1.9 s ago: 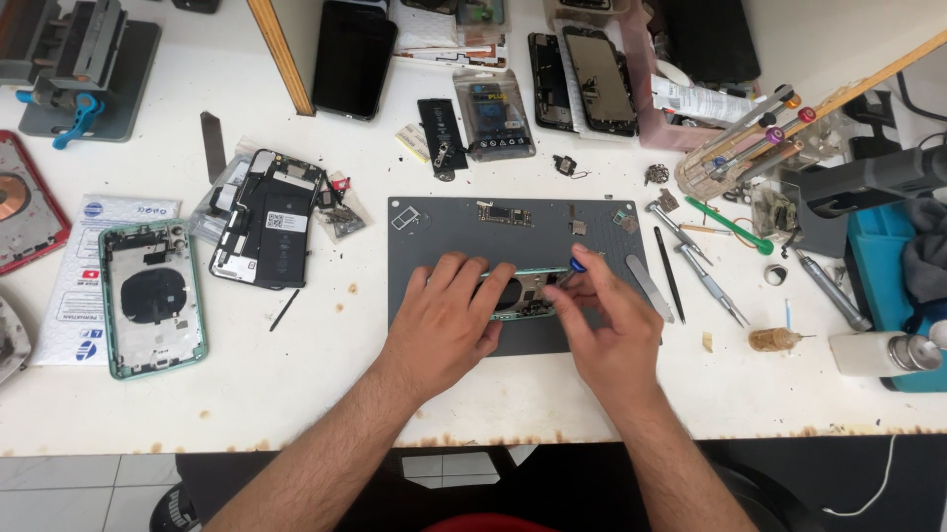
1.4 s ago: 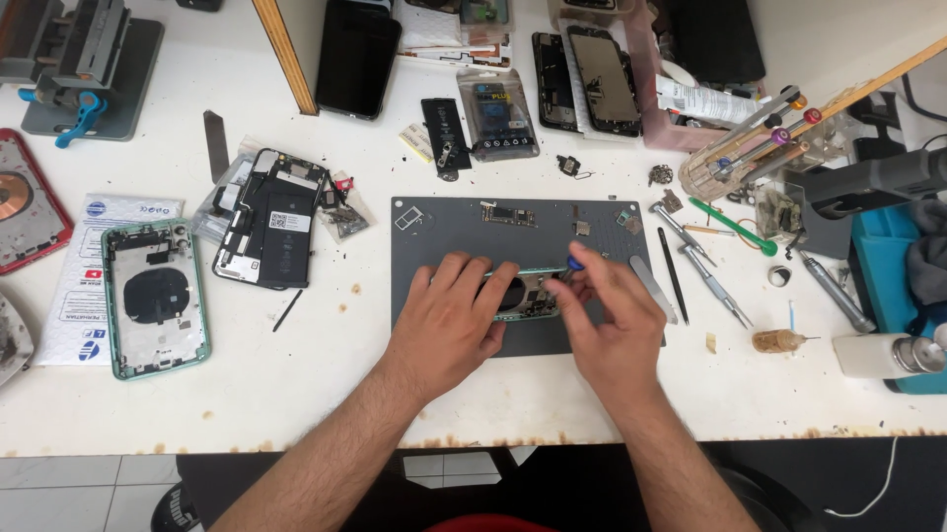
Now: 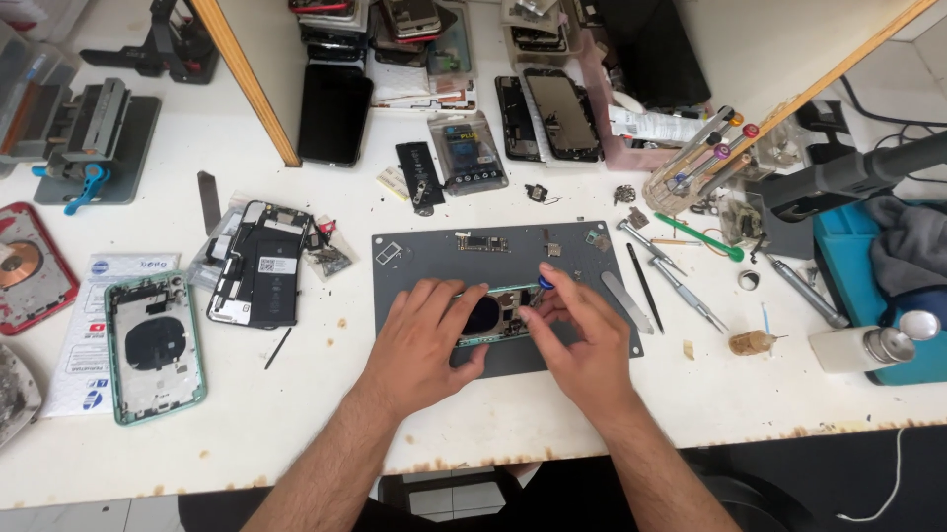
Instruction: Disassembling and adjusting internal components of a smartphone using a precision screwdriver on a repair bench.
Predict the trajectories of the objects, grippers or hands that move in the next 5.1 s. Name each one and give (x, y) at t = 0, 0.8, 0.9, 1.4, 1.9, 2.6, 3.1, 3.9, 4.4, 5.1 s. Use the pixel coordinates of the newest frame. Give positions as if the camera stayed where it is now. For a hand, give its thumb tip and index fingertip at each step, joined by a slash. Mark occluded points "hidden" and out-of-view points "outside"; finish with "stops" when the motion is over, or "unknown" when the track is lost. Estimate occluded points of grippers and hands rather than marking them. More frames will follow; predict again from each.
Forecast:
blue-capped precision screwdriver: (540, 291) (545, 294) (549, 292) (609, 278) (631, 288) (609, 299) (512, 348) (516, 340) (527, 340) (515, 346)
left hand: (484, 345)/(484, 287) (478, 341)/(481, 285) (479, 341)/(482, 285) (477, 341)/(482, 284) (478, 340)/(482, 285) (473, 338)/(481, 285) (462, 338)/(481, 285) stops
right hand: (530, 314)/(544, 264) (534, 319)/(557, 264) (536, 319)/(562, 264) (590, 300)/(606, 262) (624, 302)/(623, 279) (613, 318)/(593, 310) (512, 348)/(496, 329) (513, 345)/(500, 327) (524, 343)/(515, 327) (514, 346)/(499, 328)

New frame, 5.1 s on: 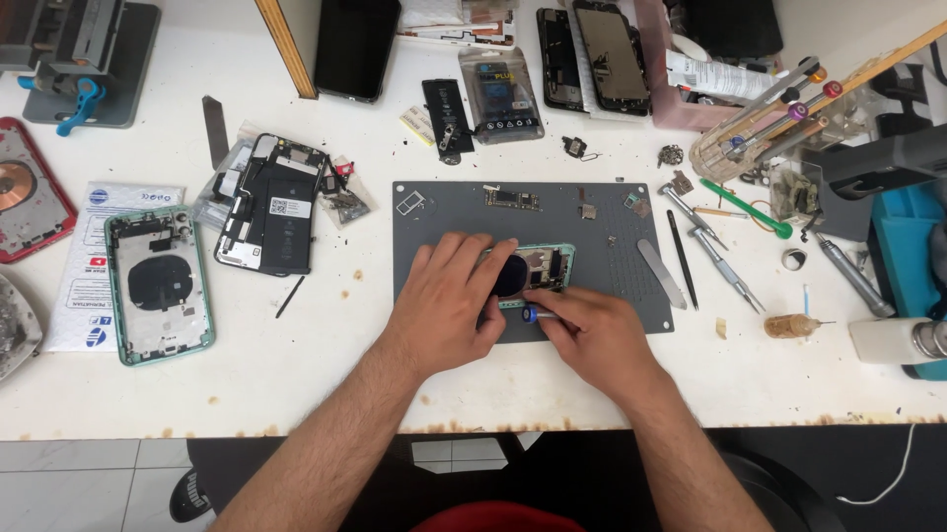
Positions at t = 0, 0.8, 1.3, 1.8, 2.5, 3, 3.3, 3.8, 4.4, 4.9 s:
blue-capped precision screwdriver: (543, 313) (564, 303) (558, 309) (553, 298) (556, 305) (562, 307) (620, 282) (705, 269) (676, 265) (680, 265)
left hand: (489, 300)/(513, 243) (488, 301)/(513, 245) (494, 298)/(513, 244) (496, 298)/(516, 246) (525, 302)/(518, 249) (528, 305)/(520, 255) stops
right hand: (542, 314)/(527, 293) (553, 309)/(546, 295) (555, 315)/(549, 297) (556, 310)/(545, 293) (558, 315)/(548, 298) (561, 314)/(551, 301) (619, 310)/(615, 292) (667, 283)/(716, 243) (645, 282)/(713, 236) (649, 280)/(717, 234)

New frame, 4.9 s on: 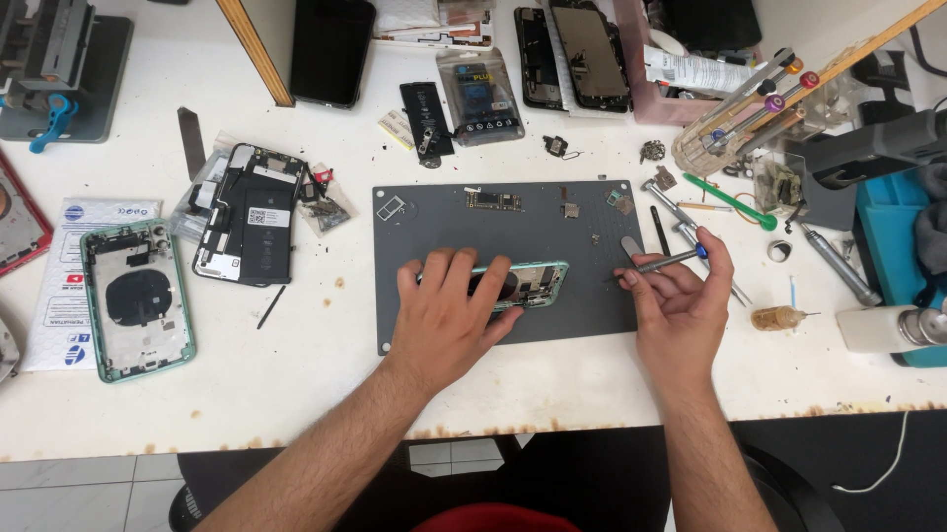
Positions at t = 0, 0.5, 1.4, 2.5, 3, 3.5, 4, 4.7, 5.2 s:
blue-capped precision screwdriver: (661, 263) (665, 263) (584, 278) (557, 277) (553, 276) (545, 275) (550, 271) (546, 268) (554, 254)
right hand: (632, 279)/(697, 230) (635, 278)/(702, 230) (564, 301)/(618, 237) (542, 297)/(578, 246) (539, 298)/(572, 247) (541, 292)/(558, 241) (545, 284)/(560, 240) (543, 278)/(550, 241) (543, 266)/(552, 229)

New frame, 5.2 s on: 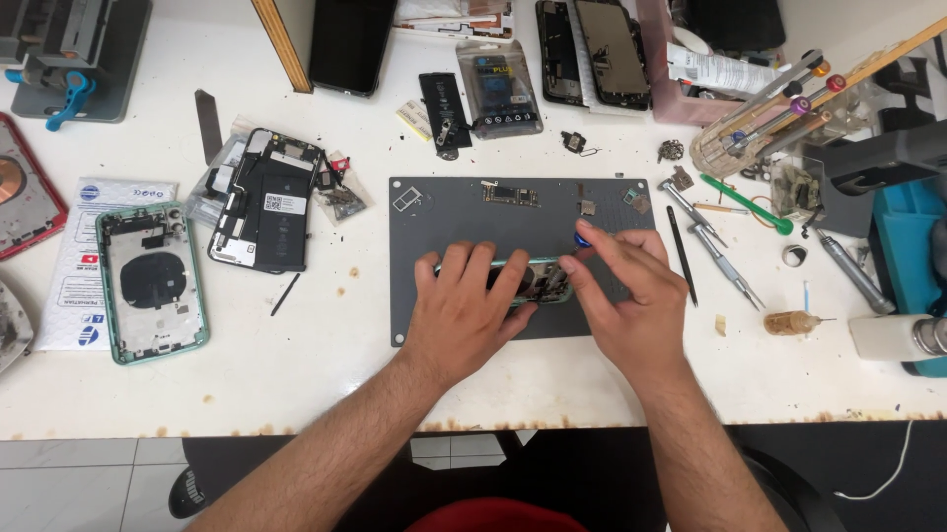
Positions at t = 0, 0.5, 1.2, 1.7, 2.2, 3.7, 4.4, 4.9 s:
blue-capped precision screwdriver: (576, 250) (575, 255) (568, 254) (595, 269) (598, 273) (554, 257) (554, 259) (599, 264)
right hand: (563, 261)/(576, 224) (564, 262)/(578, 227) (561, 261)/(565, 229) (587, 277)/(597, 245) (591, 285)/(610, 251) (553, 262)/(552, 236) (553, 263)/(549, 235) (608, 267)/(621, 234)

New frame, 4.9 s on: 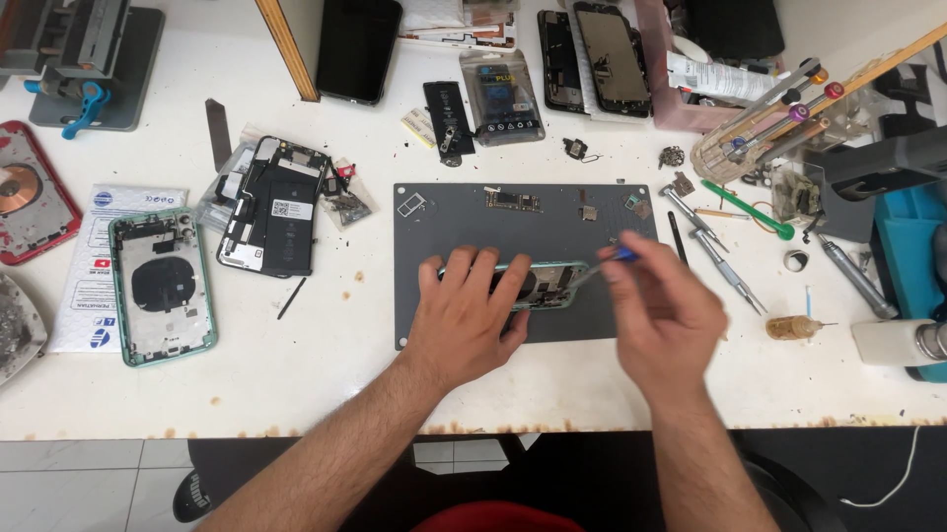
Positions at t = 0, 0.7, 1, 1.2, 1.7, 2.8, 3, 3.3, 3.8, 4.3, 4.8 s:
open mint-green phone chassis: (518, 285) (512, 280) (521, 283) (518, 282) (525, 286) (502, 270) (493, 267) stops
blue-capped precision screwdriver: (599, 267) (630, 307) (630, 311) (620, 316) (633, 319) (601, 294) (621, 271) (613, 244) (568, 236) (550, 249) (546, 250)
left hand: (519, 312)/(523, 260) (516, 315)/(515, 243) (512, 313)/(527, 254) (510, 314)/(525, 251) (540, 333)/(513, 240) (488, 299)/(494, 234) (471, 287)/(488, 230) (470, 280)/(495, 230) (472, 269)/(498, 229) (476, 260)/(496, 232) (477, 258)/(499, 234)
right hand: (608, 270)/(621, 238) (635, 287)/(644, 252) (631, 299)/(638, 267) (622, 302)/(623, 272) (607, 308)/(605, 280) (595, 283)/(577, 255) (628, 266)/(614, 236) (588, 267)/(612, 216) (545, 262)/(589, 200) (536, 267)/(565, 222) (532, 265)/(558, 226)

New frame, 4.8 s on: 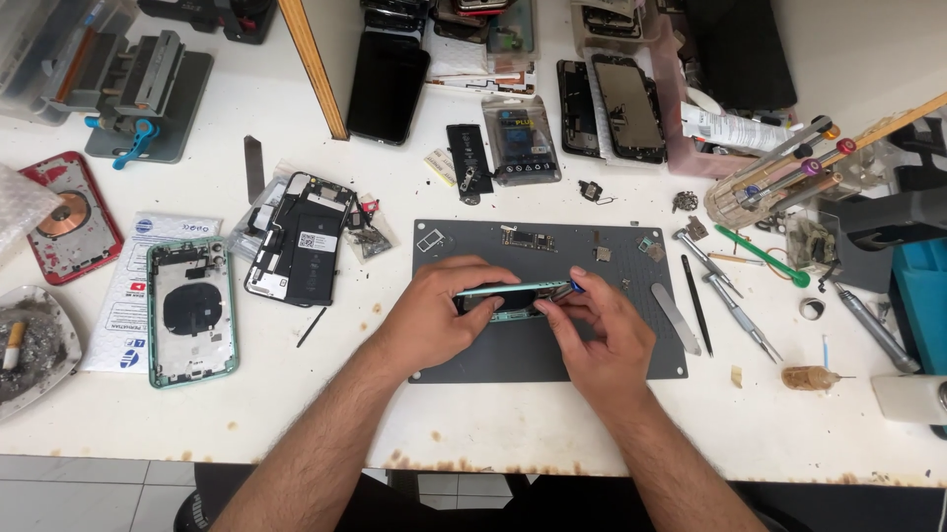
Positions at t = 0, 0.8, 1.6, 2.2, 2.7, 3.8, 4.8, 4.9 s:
blue-capped precision screwdriver: (564, 293) (554, 293) (562, 292) (560, 294) (556, 293) (696, 289) (665, 295) (626, 297)
right hand: (550, 307)/(577, 271) (552, 302)/(558, 270) (556, 296)/(566, 264) (553, 297)/(564, 267) (543, 304)/(561, 263) (695, 297)/(700, 274) (640, 311)/(675, 270) (602, 315)/(664, 260)

